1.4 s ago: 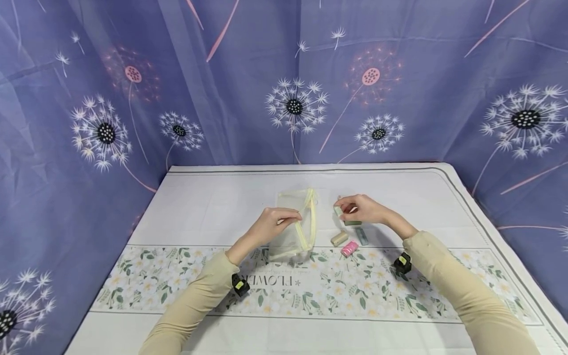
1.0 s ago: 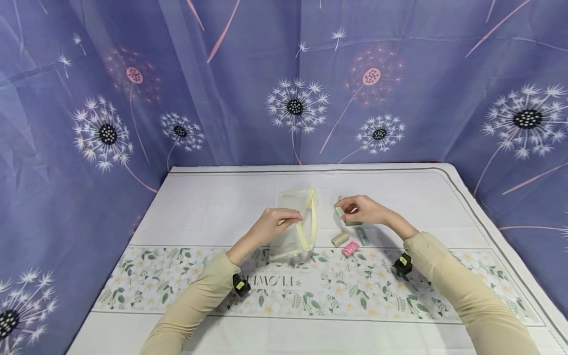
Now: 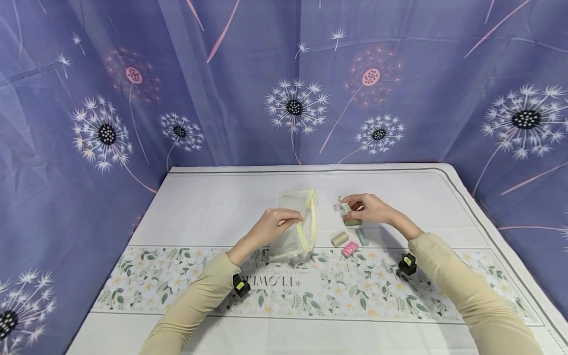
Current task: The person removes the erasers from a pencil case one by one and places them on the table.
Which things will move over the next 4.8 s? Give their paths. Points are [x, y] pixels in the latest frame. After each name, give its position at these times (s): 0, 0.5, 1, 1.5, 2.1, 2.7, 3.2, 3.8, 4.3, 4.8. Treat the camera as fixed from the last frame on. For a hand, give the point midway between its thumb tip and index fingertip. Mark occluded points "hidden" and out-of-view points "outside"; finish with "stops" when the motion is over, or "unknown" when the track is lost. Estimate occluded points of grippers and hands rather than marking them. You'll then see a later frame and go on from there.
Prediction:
small pale green eraser: [345, 209] [349, 206] [353, 205] stops
right hand: [347, 208] [351, 206] [355, 205] [360, 204] [358, 206] [358, 207] [358, 201] [351, 203] [345, 204] [338, 206]

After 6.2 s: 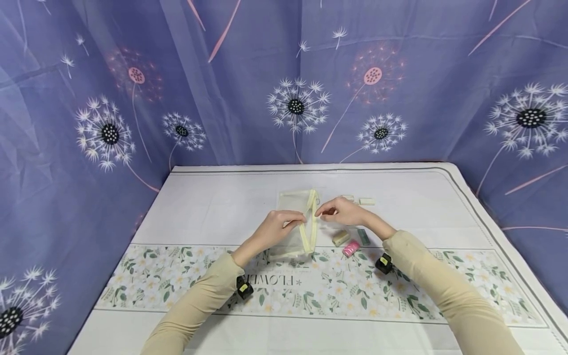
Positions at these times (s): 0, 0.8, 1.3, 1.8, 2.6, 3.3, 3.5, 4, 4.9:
right hand: [322, 217] [314, 222] [308, 223] [306, 225] [307, 233] stops

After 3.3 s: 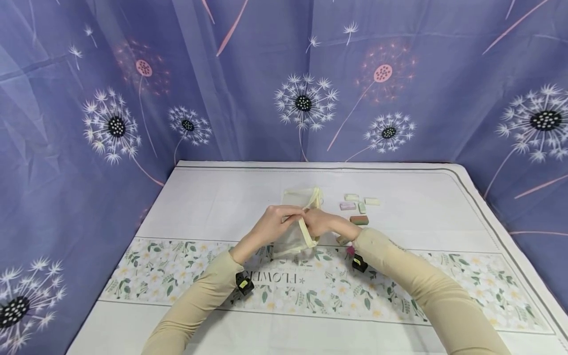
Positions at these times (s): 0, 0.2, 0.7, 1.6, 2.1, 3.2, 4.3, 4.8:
right hand: [306, 228] [308, 229] [311, 232] [307, 230] [303, 226] [310, 226] [314, 227] [318, 226]

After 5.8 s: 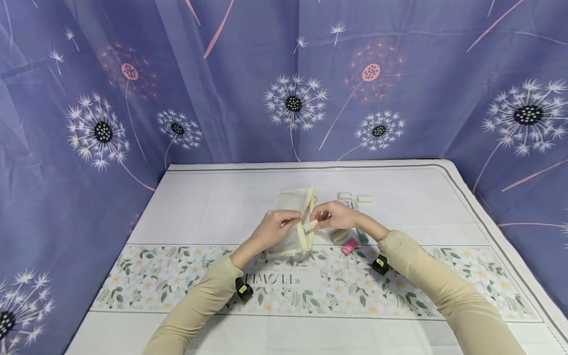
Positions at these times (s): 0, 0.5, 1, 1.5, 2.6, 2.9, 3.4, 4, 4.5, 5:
cream white eraser: [311, 226] [313, 225] [316, 225] [318, 225] [323, 225] [324, 225] [327, 225] [329, 226] [332, 225] [335, 225]
right hand: [317, 226] [319, 225] [322, 225] [324, 224] [329, 224] [331, 224] [333, 225] [336, 226] [338, 225] [342, 225]

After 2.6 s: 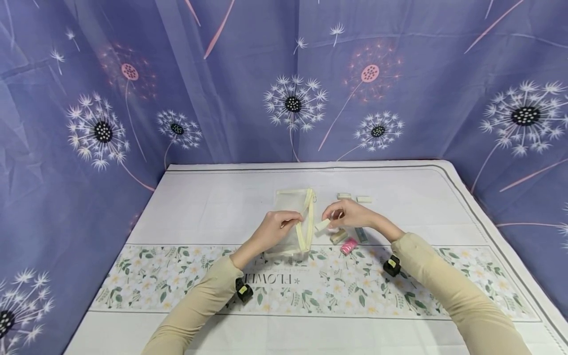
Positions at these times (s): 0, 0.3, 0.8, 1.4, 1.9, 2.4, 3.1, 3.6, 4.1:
cream white eraser: [322, 225] [324, 225] [326, 225] [329, 226] [331, 225] [334, 224] [340, 218] [343, 214] [347, 210]
right hand: [328, 224] [331, 224] [332, 225] [335, 226] [338, 225] [341, 225] [345, 219] [348, 215] [351, 212]

